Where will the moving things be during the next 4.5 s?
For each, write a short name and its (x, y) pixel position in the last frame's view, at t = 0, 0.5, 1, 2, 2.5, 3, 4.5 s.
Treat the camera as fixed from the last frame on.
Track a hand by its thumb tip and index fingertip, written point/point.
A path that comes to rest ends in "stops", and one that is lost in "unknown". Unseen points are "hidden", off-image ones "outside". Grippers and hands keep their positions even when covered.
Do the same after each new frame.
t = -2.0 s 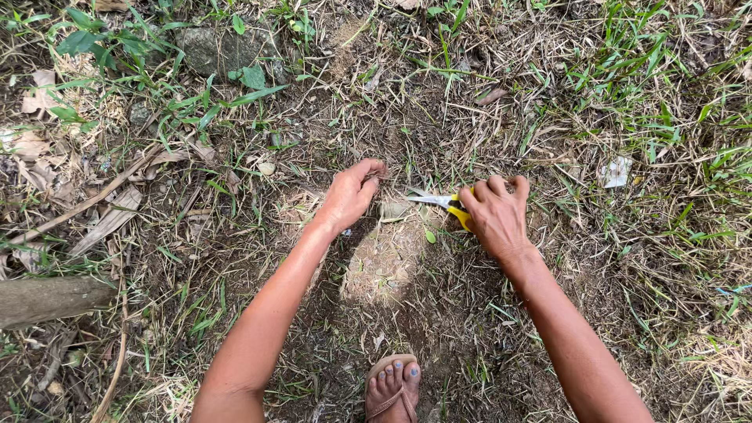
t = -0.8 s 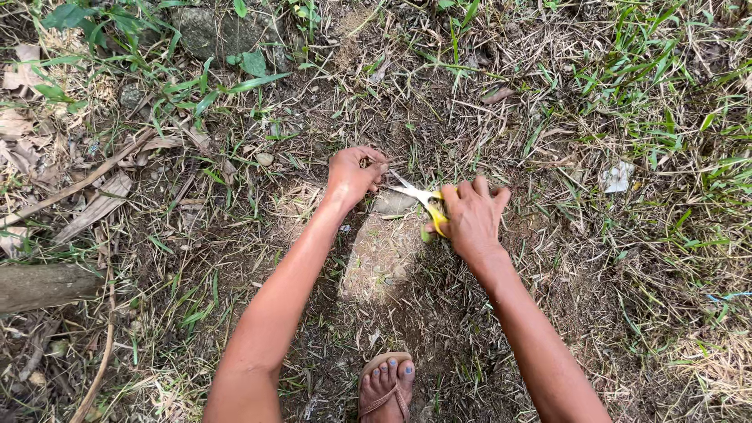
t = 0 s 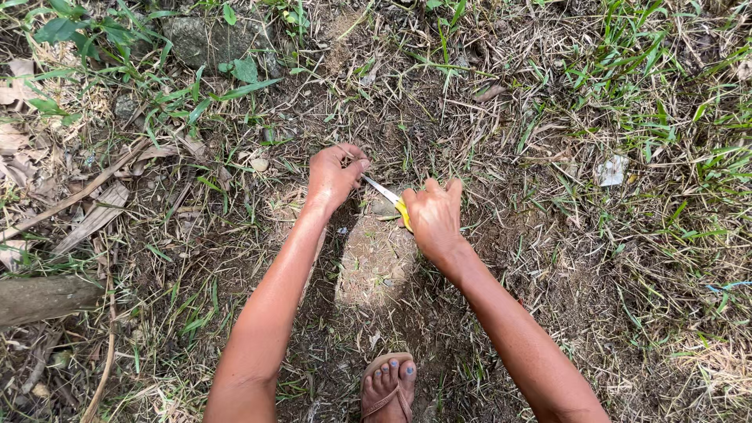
yellow-handled scissors: (397, 202) (421, 198) (402, 197) (444, 201) (401, 184) (377, 207) (392, 181)
left hand: (366, 166)/(364, 162) (362, 175)/(366, 170) (364, 170)/(361, 164) (385, 167)/(392, 159) (376, 158)/(374, 151) (324, 137)/(326, 134) (344, 158)/(343, 158)
right hand: (394, 215)/(411, 205) (443, 211)/(442, 196) (400, 207)/(419, 201) (442, 235)/(465, 203) (395, 199)/(415, 182) (376, 223)/(390, 198) (415, 187)/(416, 174)

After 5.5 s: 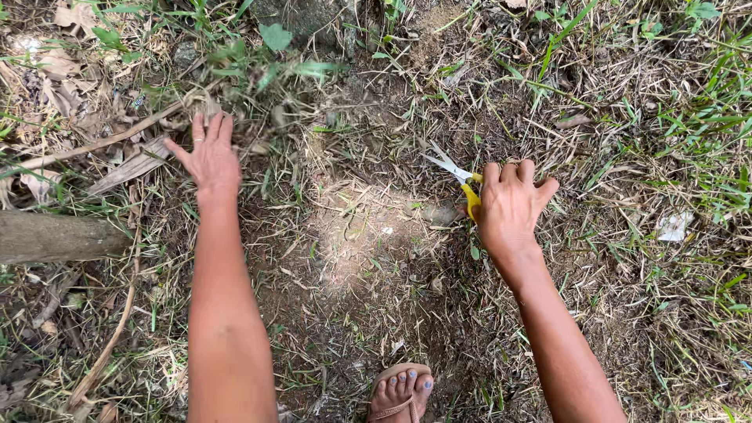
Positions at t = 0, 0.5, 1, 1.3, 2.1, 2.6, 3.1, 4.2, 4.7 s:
yellow-handled scissors: (464, 177) (394, 217) (394, 220) (388, 213) (347, 183) (341, 190) (366, 187) (333, 259) (301, 226)
left hand: (237, 152)/(245, 130) (355, 196)/(353, 171) (344, 195)/(318, 204) (330, 188)/(322, 194) (315, 199)/(316, 204) (310, 200)/(312, 205) (274, 198)/(272, 173) (265, 196)/(263, 199) (271, 201)/(269, 207)
right hand: (474, 209)/(490, 184) (405, 243)/(417, 217) (411, 236)/(414, 218) (410, 225)/(410, 214) (373, 189)/(367, 183) (369, 199)/(359, 188) (364, 210)/(385, 191) (356, 264)/(351, 257) (331, 238)/(324, 230)

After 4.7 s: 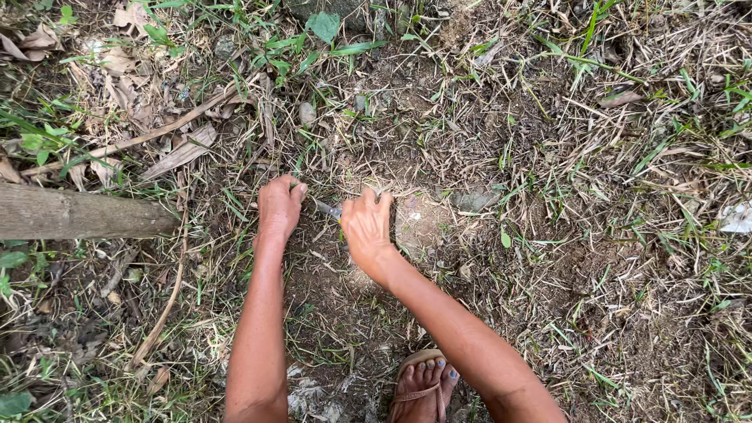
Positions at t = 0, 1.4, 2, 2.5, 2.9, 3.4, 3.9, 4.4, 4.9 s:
yellow-handled scissors: (334, 213) (423, 249) (388, 221) (360, 204) (307, 173) (310, 168) (408, 201) (483, 207) (530, 251)
left hand: (304, 187)/(302, 193) (369, 210)/(361, 210) (360, 205)/(354, 211) (310, 167)/(310, 184) (280, 167)/(281, 181) (286, 168)/(287, 184) (222, 160)/(228, 183) (235, 190)/(236, 167) (407, 221)/(410, 217)
right hand: (364, 225)/(357, 217) (450, 262)/(442, 249) (414, 230)/(409, 234) (383, 210)/(382, 205) (332, 182)/(330, 173) (331, 185)/(329, 178) (431, 208)/(426, 200) (496, 231)/(511, 206) (545, 277)/(558, 251)

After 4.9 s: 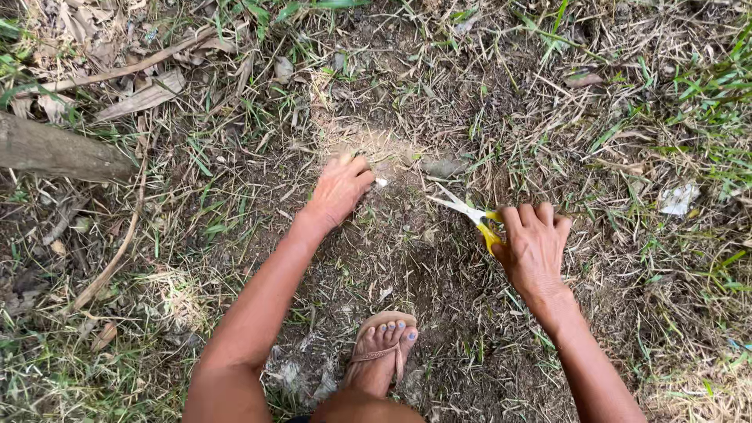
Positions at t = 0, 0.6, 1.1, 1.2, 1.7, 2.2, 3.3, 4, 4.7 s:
yellow-handled scissors: (476, 216) (426, 204) (391, 184) (384, 180) (396, 179) (416, 208) (423, 228) (452, 258) (423, 261)
left hand: (365, 184)/(368, 180) (365, 195)/(359, 194) (361, 195)/(358, 194) (361, 194)/(360, 192) (354, 211)/(348, 210) (373, 213)/(360, 215) (359, 219)/(353, 224) (363, 227)/(378, 227) (383, 244)/(378, 253)
right hand: (487, 242)/(500, 216) (458, 211)/(451, 201) (415, 184)/(407, 180) (409, 181)/(400, 177) (419, 178)/(412, 169) (444, 211)/(436, 201) (443, 241)/(449, 225) (468, 269)/(476, 256) (452, 266)/(444, 259)

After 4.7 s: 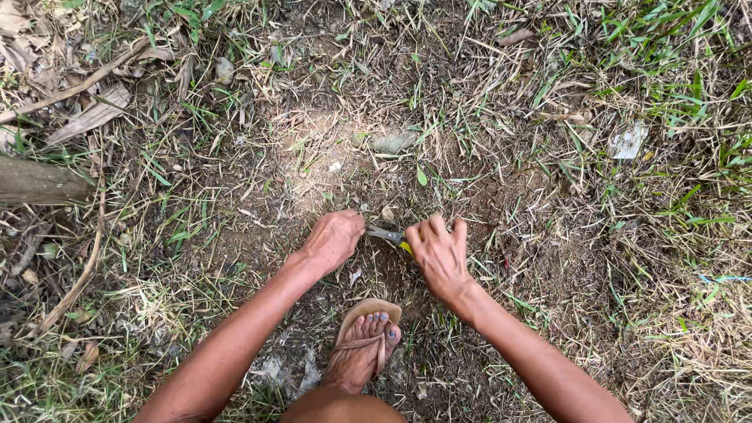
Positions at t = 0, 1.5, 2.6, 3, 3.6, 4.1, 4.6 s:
yellow-handled scissors: (397, 240) (428, 255) (475, 202) (523, 183) (460, 167) (515, 165) (490, 140)
left hand: (356, 229)/(353, 238) (380, 221)/(380, 211) (309, 124)/(316, 85) (438, 153)/(439, 166) (438, 146)/(443, 149) (425, 127)/(464, 110) (441, 98)/(444, 95)
right hand: (426, 240)/(417, 235) (435, 280)/(449, 252) (480, 230)/(500, 203) (509, 221)/(543, 190) (463, 193)/(482, 171) (509, 197)/(543, 167) (484, 174)/(519, 145)

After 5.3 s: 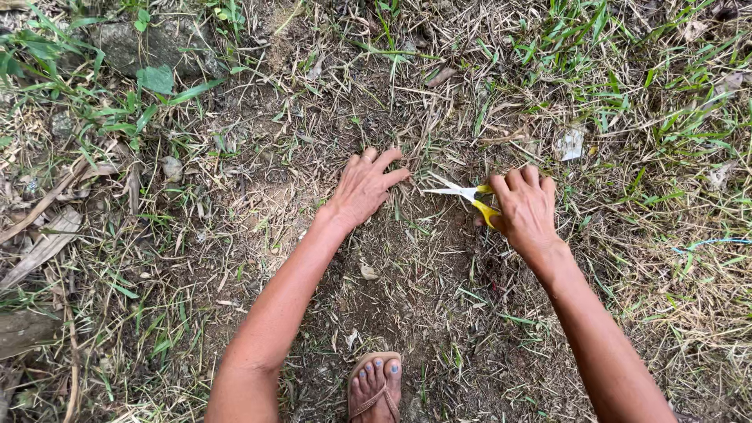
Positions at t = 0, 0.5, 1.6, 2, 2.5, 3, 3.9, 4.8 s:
yellow-handled scissors: (469, 194) (431, 184) (446, 194) (401, 178) (411, 203) (461, 188) (514, 212) (484, 160)
left hand: (382, 189)/(403, 174) (380, 158)/(377, 154) (374, 162)/(371, 160) (369, 163)/(365, 158) (310, 132)/(318, 105) (385, 140)/(402, 138) (333, 126)/(335, 109) (459, 128)/(461, 125)
right hand: (492, 218)/(495, 184) (436, 208)/(455, 178) (463, 196)/(472, 182) (424, 179)/(426, 167) (432, 225)/(439, 199) (483, 206)/(492, 185) (519, 237)/(534, 209) (490, 188)/(508, 160)

